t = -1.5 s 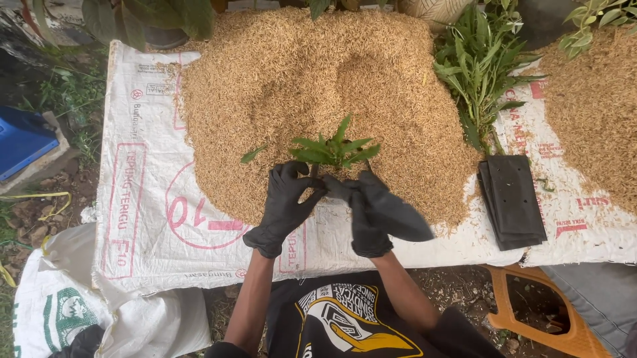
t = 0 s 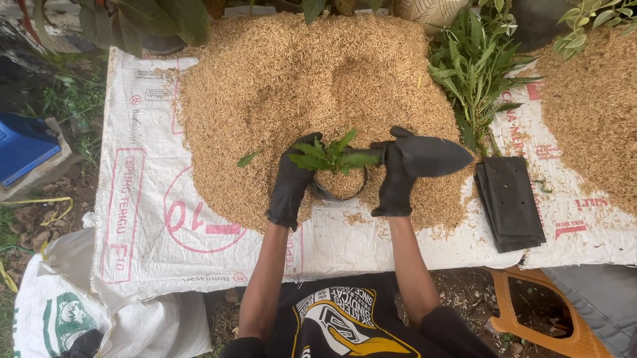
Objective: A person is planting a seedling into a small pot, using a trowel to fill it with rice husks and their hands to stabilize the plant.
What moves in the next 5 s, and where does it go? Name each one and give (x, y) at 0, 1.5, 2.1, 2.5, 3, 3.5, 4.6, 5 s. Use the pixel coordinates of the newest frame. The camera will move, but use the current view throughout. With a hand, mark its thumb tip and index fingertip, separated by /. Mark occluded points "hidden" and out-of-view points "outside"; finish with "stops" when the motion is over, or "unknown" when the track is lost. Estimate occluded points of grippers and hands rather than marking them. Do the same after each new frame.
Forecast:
black garden trowel: (418, 156) (404, 192) (389, 145) (364, 137) (360, 119) (368, 112) (373, 169) (391, 194)
left hand: (328, 150)/(318, 134) (334, 187)/(335, 179) (332, 197)/(314, 160) (319, 211)/(323, 172) (330, 202)/(313, 162) (345, 192)/(307, 162) (327, 186)/(324, 176) (323, 192)/(320, 187)
right hand: (395, 143)/(400, 130) (384, 174)/(386, 173) (377, 169)/(394, 138) (377, 160)/(366, 145) (375, 146)/(369, 127) (381, 142)/(374, 123) (398, 193)/(388, 176) (421, 222)/(407, 201)

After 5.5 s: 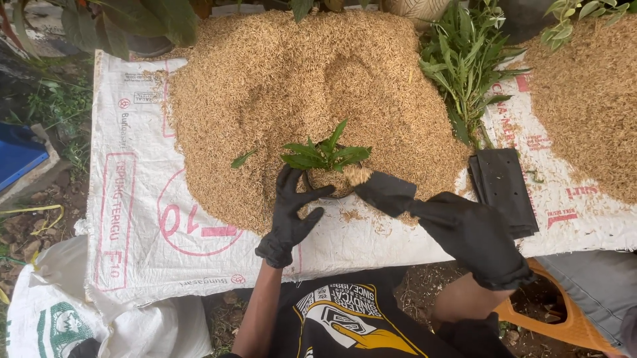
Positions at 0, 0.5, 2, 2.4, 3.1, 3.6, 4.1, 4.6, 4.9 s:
black garden trowel: (392, 196) (380, 170) (368, 121) (372, 138) (390, 186) (370, 207) (389, 169) (372, 159) (371, 157)
left hand: (325, 209)/(332, 188) (307, 174)/(311, 154) (308, 189)/(303, 163) (312, 169)/(295, 152) (290, 163)/(291, 143) (274, 190)/(299, 175) (305, 186)/(310, 165) (309, 168)/(297, 142) (313, 167)/(302, 141)
right hand: (423, 217)/(407, 207) (404, 190)/(395, 182) (380, 151)/(375, 134) (392, 164)/(384, 148) (424, 208)/(413, 190) (409, 226)/(390, 210) (421, 191)/(412, 174) (402, 176)/(392, 161) (400, 175)/(391, 161)

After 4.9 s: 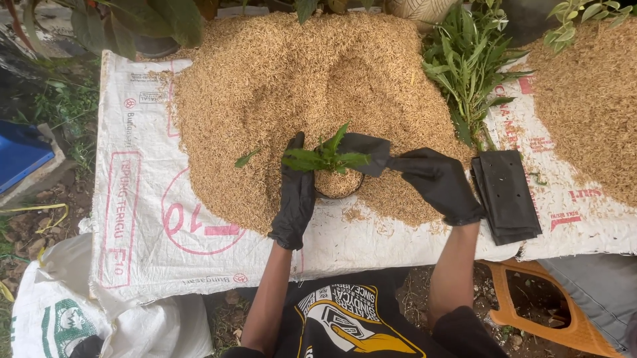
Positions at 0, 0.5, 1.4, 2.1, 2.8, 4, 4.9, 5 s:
black garden trowel: (373, 156) (386, 188) (410, 128) (417, 147) (422, 157) (391, 211) (414, 162) (411, 165)
left hand: (316, 166)/(305, 140) (317, 192)/(333, 178) (327, 176)/(315, 156) (337, 169)/(302, 139) (335, 168)/(309, 135) (329, 166)/(316, 146) (328, 165)/(306, 142) (323, 168)/(317, 152)
right hand: (402, 174)/(393, 160) (423, 202)/(412, 188) (407, 161)/(415, 141) (379, 147)/(373, 139) (393, 154)/(379, 151) (367, 188)/(358, 181) (382, 153)/(375, 144) (382, 154)/(375, 145)

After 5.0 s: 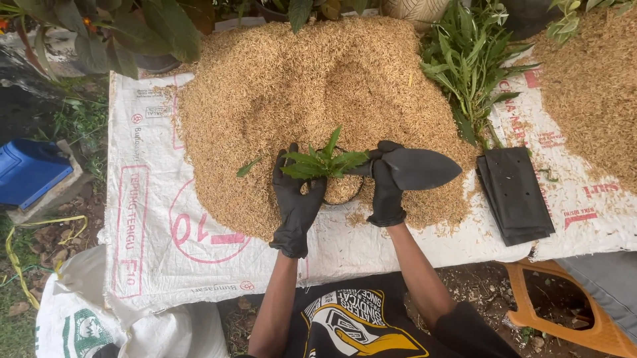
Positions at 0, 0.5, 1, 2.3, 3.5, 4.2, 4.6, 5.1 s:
black garden trowel: (411, 169) (426, 186) (411, 214) (416, 224) (418, 194) (417, 167) (425, 180) (421, 201)
left hand: (321, 176)/(315, 161) (315, 179)/(315, 171) (330, 193)/(333, 184) (314, 191)/(325, 183) (304, 175)/(304, 152) (309, 169)/(301, 142) (306, 172)/(306, 148) (311, 196)/(324, 180)
right hand: (380, 160)/(374, 151) (384, 175)/(380, 164) (373, 197)/(371, 184) (378, 199)/(379, 184) (376, 176)/(380, 160) (375, 163)/(380, 145) (384, 164)/(374, 167) (386, 192)/(379, 181)

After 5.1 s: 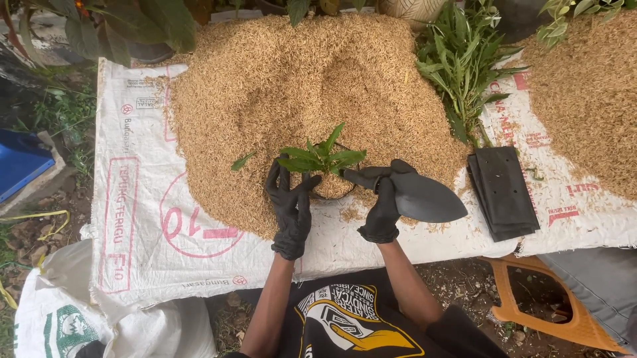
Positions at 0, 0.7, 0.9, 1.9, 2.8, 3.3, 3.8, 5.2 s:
black garden trowel: (415, 195) (409, 196) (409, 194) (343, 139) (353, 115) (362, 110) (368, 149) (364, 204)
left hand: (307, 189)/(320, 173) (305, 191)/(316, 170) (309, 189)/(320, 176) (338, 209)/(297, 168) (345, 197)/(305, 167) (333, 208)/(295, 172) (327, 206)/(320, 185) (302, 207)/(302, 180)
right hand: (381, 186)/(374, 175) (366, 209)/(374, 172) (362, 217)/(378, 171) (360, 155)/(351, 145) (356, 139)/(351, 125) (373, 144)/(363, 127) (390, 183)/(380, 166) (394, 221)/(372, 204)

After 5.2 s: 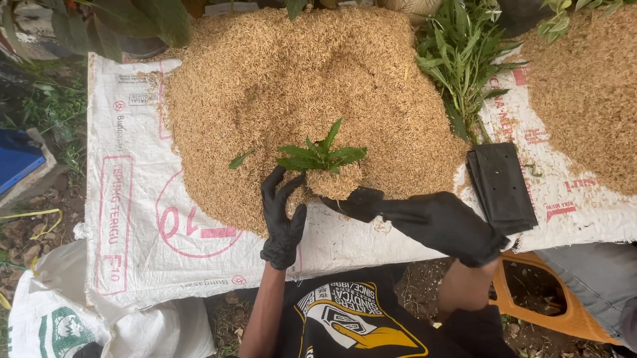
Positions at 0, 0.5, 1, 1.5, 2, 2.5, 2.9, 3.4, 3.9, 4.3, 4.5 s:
black garden trowel: (365, 204) (392, 189) (365, 149) (366, 149) (378, 153) (377, 180) (362, 187) (374, 189) (368, 148) (362, 135) (354, 135)
left hand: (303, 207)/(302, 179) (306, 199)/(315, 182) (303, 191)/(314, 169) (304, 185)/(312, 166) (310, 176)/(316, 153) (308, 206)/(321, 183) (315, 200)/(325, 179) (310, 210)/(320, 185) (302, 188)/(312, 168) (304, 186)/(308, 166) (308, 182)/(293, 157)
right hand: (396, 221)/(374, 204) (427, 212)/(408, 191) (394, 168)/(382, 151) (398, 162)/(384, 146) (407, 167)/(396, 148) (405, 194)/(396, 177) (389, 198)/(381, 182) (405, 204)/(395, 186) (398, 161)/(385, 138) (390, 139)/(375, 124) (382, 139)/(367, 125)

